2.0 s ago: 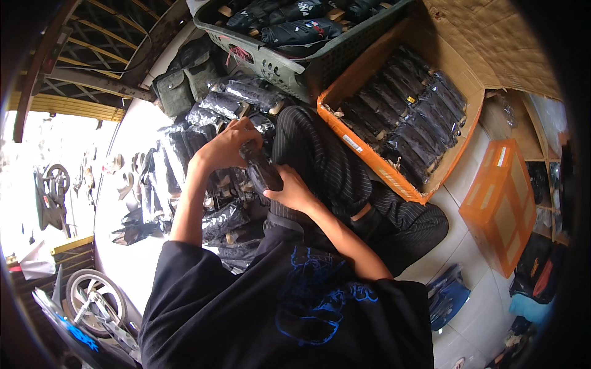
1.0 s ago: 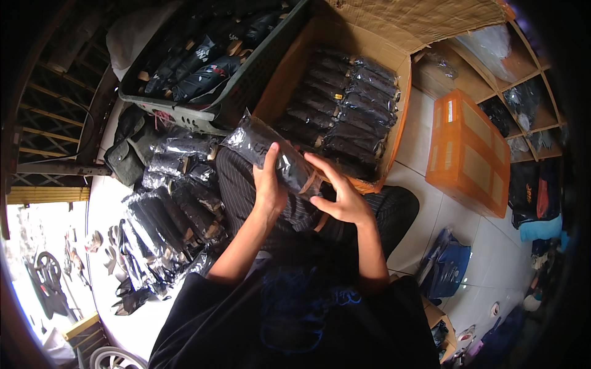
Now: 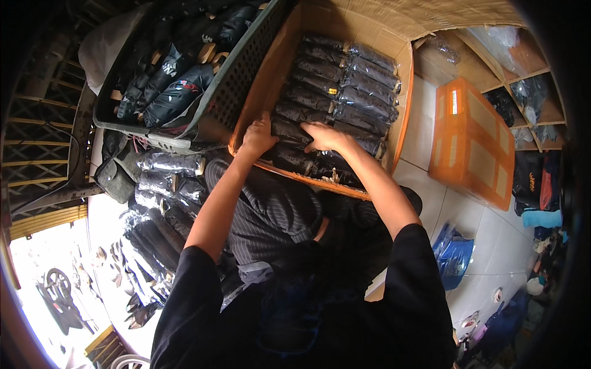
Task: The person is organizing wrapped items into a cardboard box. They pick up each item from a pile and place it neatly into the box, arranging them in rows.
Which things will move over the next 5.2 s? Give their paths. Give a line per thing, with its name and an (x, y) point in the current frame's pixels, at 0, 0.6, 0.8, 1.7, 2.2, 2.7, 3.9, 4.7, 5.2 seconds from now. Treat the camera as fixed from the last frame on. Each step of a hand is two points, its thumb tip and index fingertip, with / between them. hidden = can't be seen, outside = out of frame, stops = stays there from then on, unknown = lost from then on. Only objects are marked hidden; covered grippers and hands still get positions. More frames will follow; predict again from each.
plastic-wrapped black folded umbrella: hidden hidden hidden (173, 175) (200, 195) (216, 195) (297, 113) (300, 119) (300, 119)
left hand: (277, 139)/(264, 117) (286, 140)/(274, 122) (247, 175)/(244, 167) (172, 180)/(163, 170) (202, 207)/(204, 190) (201, 178)/(185, 171) (281, 110)/(270, 97) (295, 123)/(290, 98) (176, 184)/(163, 177)
right hand: (305, 151)/(300, 126) (304, 145)/(302, 125) (295, 155)/(292, 133) (255, 209)/(249, 196) (237, 206)/(243, 190) (236, 207)/(241, 195) (326, 117)/(329, 115) (306, 133)/(316, 108) (276, 158)/(282, 134)

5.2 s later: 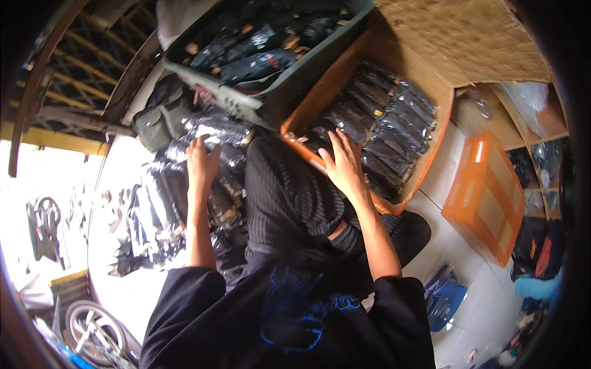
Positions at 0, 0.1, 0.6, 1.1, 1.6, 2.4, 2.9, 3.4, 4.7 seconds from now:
plastic-wrapped black folded umbrella: hidden hidden (228, 131) (227, 141) (328, 154) (353, 111) (354, 118) stops
left hand: (221, 145)/(210, 135) (224, 148)/(210, 133) (222, 138)/(232, 115) (214, 149)/(225, 125) (310, 166)/(330, 139) (339, 110)/(335, 96) (334, 100)/(327, 99) (326, 117)/(328, 107) (233, 153)/(235, 135)
right hand: (320, 152)/(330, 133) (308, 157)/(317, 137) (310, 171)/(316, 152) (301, 179)/(308, 155) (334, 174)/(347, 150) (355, 125)/(366, 115) (353, 130)/(368, 113) (335, 141)/(348, 121) (304, 193)/(309, 167)

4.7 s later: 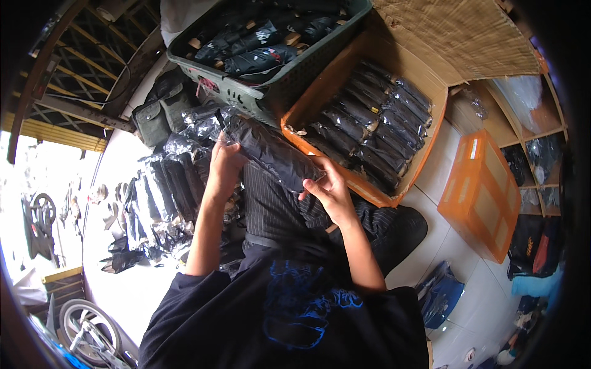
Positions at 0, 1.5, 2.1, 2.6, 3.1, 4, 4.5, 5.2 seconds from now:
plastic-wrapped black folded umbrella: (272, 152) (371, 101) (363, 104) stops
plastic-wrapped black folded umbrella: hidden hidden hidden hidden hidden (219, 117) (291, 157) (364, 118)
left hand: (233, 143)/(235, 126) (350, 101)/(364, 85) (350, 90)/(347, 85) (355, 98)/(353, 88) (246, 130)/(243, 126) (230, 126)/(221, 121) (265, 159)/(283, 132) (334, 107)/(332, 98)
right hand: (303, 182)/(308, 158) (378, 106)/(383, 104) (379, 116)/(381, 111) (360, 120)/(374, 107) (319, 152)/(326, 134) (323, 150)/(328, 139) (348, 177)/(323, 165) (376, 138)/(389, 132)

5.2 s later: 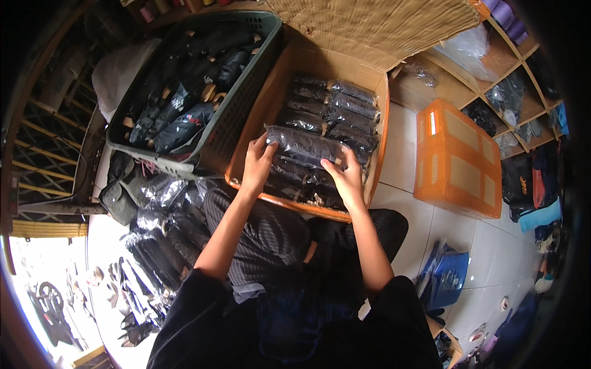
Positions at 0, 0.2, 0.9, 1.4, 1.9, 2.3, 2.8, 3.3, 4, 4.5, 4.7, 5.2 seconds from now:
plastic-wrapped black folded umbrella: (303, 146) (312, 120) (306, 109) stops
plastic-wrapped black folded umbrella: hidden hidden hidden hidden hidden (194, 206) (195, 221) (185, 213) (296, 157) (306, 109) (306, 89) (308, 95)
left hand: (271, 143)/(269, 134) (286, 116)/(281, 110) (290, 116)/(283, 106) (298, 124)/(298, 107) (269, 180)/(272, 171) (206, 201)/(193, 204) (199, 201)/(186, 202) (184, 217)/(184, 211) (264, 157)/(271, 153) (288, 106)/(291, 108) (292, 87)/(285, 84) (299, 102)/(289, 92)
right hand: (322, 160)/(335, 148) (327, 134)/(342, 125) (320, 123)/(328, 109) (309, 126)/(319, 109) (289, 167)/(295, 145) (226, 201)/(221, 180) (231, 219)/(227, 201) (226, 217)/(221, 208) (321, 161)/(338, 139) (321, 123)/(327, 106) (318, 101)/(323, 87) (321, 107)/(322, 93)

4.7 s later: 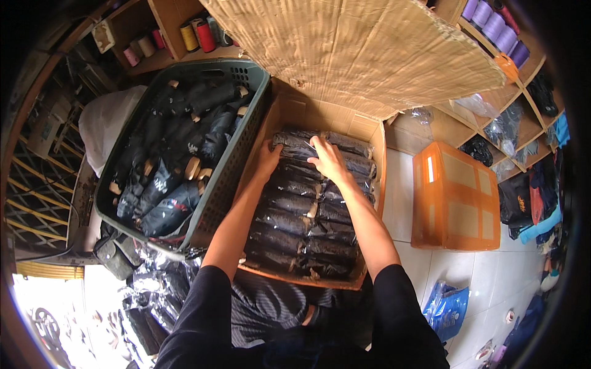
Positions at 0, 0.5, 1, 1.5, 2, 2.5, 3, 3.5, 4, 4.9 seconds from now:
plastic-wrapped black folded umbrella: (297, 148) (300, 150) (298, 161) stops
plastic-wrapped black folded umbrella: hidden hidden hidden hidden (197, 285) (189, 311) (263, 271) (303, 152) (301, 134) (291, 165)
left hand: (282, 145)/(275, 139) (290, 157)/(279, 144) (299, 192)/(292, 175) (197, 286)/(183, 280) (208, 267)/(194, 259) (174, 297)/(176, 296) (252, 259)/(247, 246) (287, 152)/(281, 149) (291, 137)/(278, 130) (228, 273)/(232, 268)
right hand: (310, 159)/(315, 144) (313, 161)/(314, 146) (303, 191)/(309, 171) (298, 220)/(301, 199) (292, 250)/(292, 231) (245, 314)/(242, 289) (287, 281)/(294, 264) (317, 166)/(320, 152) (312, 144)/(311, 126) (307, 199)/(313, 176)

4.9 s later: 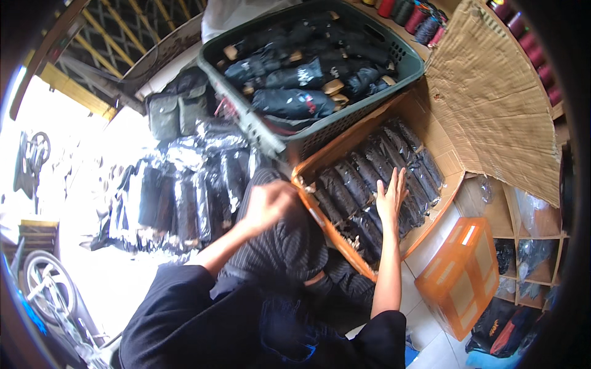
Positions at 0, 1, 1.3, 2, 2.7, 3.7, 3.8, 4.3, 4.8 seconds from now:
plastic-wrapped black folded umbrella: hidden (300, 206) (344, 175) (323, 169) (320, 166) (328, 168) stops
plastic-wrapped black folded umbrella: hidden hidden hidden hidden hidden (235, 171) (236, 182) (288, 207) (354, 180)
left hand: (288, 193)/(293, 191) (297, 227)/(303, 191) (322, 172)/(326, 160) (308, 182)/(312, 176) (268, 187)/(274, 185) (236, 171)/(232, 163) (231, 175)/(235, 167) (297, 208)/(299, 200) (348, 187)/(348, 165)
right hand: (380, 182)/(396, 168) (311, 231)/(306, 219) (350, 177)/(345, 176) (320, 167)/(324, 177) (327, 168)/(345, 153) (328, 211)/(333, 199) (302, 221)/(307, 207) (278, 249)/(299, 229) (358, 192)/(356, 184)

